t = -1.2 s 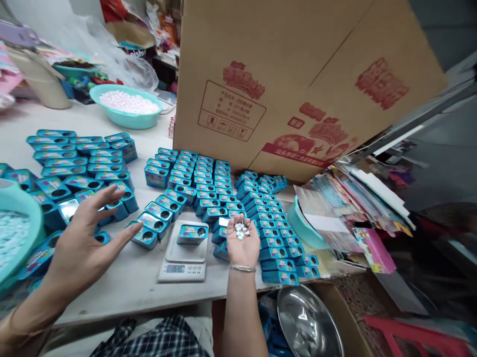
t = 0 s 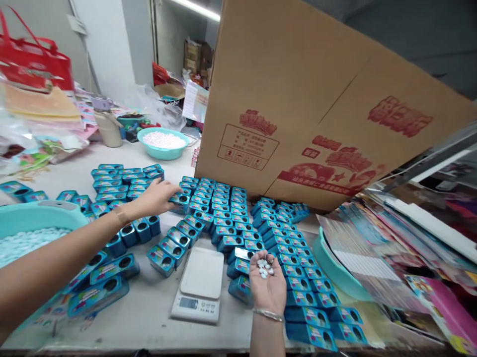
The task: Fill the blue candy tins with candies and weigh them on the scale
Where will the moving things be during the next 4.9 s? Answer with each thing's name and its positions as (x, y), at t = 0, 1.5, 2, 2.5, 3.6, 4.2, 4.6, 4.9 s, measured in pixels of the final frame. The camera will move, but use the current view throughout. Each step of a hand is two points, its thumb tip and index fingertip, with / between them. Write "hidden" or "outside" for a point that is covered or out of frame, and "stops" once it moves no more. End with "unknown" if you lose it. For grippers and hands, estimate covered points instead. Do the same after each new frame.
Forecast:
blue candy tin: (97, 296) (196, 277) (207, 263) (207, 263) (226, 255) (228, 254) (225, 250) (223, 250)
handful of pale candies: (265, 268) (264, 276) (263, 273) (246, 264) (238, 265) (238, 263) (236, 263) (234, 261)
left hand: (177, 197)/(179, 193) (189, 282)/(197, 268) unknown
right hand: (271, 257)/(273, 259) (270, 260)/(272, 266) (269, 257)/(270, 262) (254, 249)/(252, 252) (247, 249)/(246, 252) (245, 249)/(244, 252) stops

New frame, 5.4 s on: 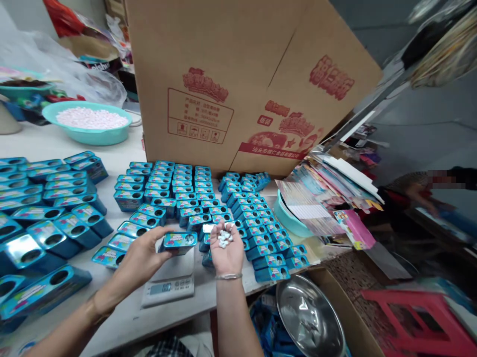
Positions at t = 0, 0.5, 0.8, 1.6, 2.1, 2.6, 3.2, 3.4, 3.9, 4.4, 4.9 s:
blue candy tin: (180, 241) (162, 248) (162, 248) (140, 213) (121, 197) (121, 208) (125, 207) stops
blue candy tin: (41, 291) (41, 291) (41, 291) (41, 291) (41, 291) (41, 291) (33, 322) (109, 292) (175, 244) stops
handful of pale candies: (224, 237) (229, 238) (228, 237) (231, 239) (232, 243) (227, 243) (222, 242) (226, 244) (242, 246) (222, 235) (203, 231)
left hand: (174, 246)/(176, 231) (101, 241)/(57, 202) (110, 243)/(93, 206) (132, 223)/(137, 205) (118, 202)/(126, 186) (114, 206)/(126, 187) (18, 331)/(53, 300) (99, 299)/(117, 277) (110, 251)/(83, 216) unknown
right hand: (231, 225)/(230, 228) (237, 225)/(234, 226) (235, 225)/(234, 226) (234, 225)/(237, 229) (234, 228)/(238, 231) (228, 229)/(234, 231) (223, 226)/(227, 229) (229, 229)/(233, 232) (246, 230)/(248, 236) (228, 219)/(225, 225) (213, 213)/(208, 219)

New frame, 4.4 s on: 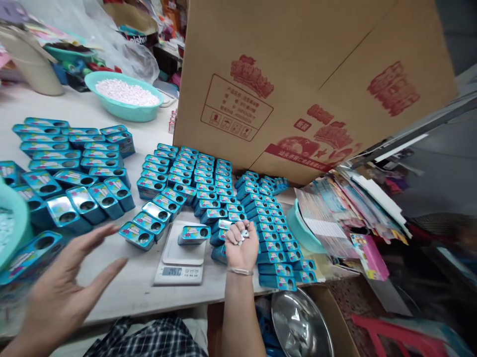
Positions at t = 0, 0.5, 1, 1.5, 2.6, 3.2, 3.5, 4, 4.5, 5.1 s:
handful of pale candies: (243, 235) (225, 227) (221, 227) (227, 226) (222, 222) (261, 240) (257, 240) (228, 228) (223, 225) (271, 249)
right hand: (251, 221)/(247, 225) (236, 211)/(231, 216) (233, 209)/(227, 215) (240, 209)/(235, 214) (234, 209)/(227, 214) (268, 225)/(268, 233) (265, 228)/(263, 234) (240, 215)/(232, 220) (237, 214)/(229, 220) (276, 237)/(280, 247)

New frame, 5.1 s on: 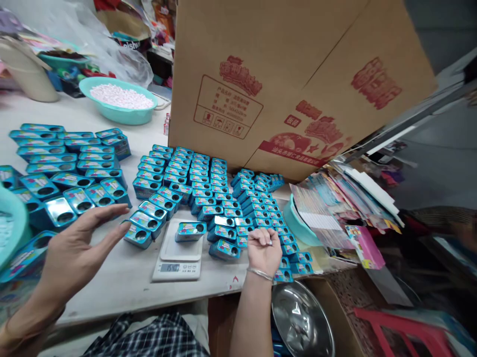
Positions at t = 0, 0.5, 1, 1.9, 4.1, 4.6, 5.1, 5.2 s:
handful of pale candies: (265, 241) (248, 236) (242, 234) (248, 237) (240, 237) (233, 231) (225, 223) (223, 224)
left hand: (131, 225)/(128, 208) (191, 234)/(198, 224) (197, 232)/(198, 232) (201, 233)/(202, 213) (179, 234)/(188, 204) unknown
right hand: (269, 229)/(273, 239) (256, 224)/(255, 230) (249, 222)/(247, 227) (256, 226)/(255, 231) (247, 225)/(245, 230) (241, 222)/(239, 221) (231, 214)/(231, 216) (230, 213)/(230, 215)

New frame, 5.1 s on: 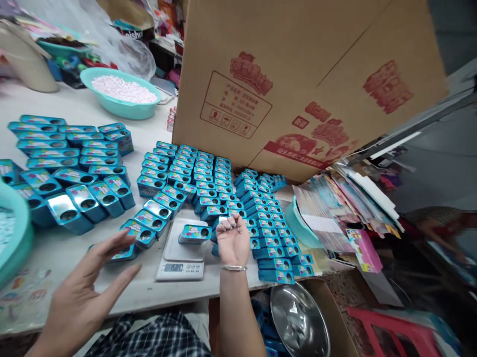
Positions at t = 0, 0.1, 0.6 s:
left hand: (142, 267)/(135, 233) (153, 265)/(147, 232) (193, 240)/(194, 222)

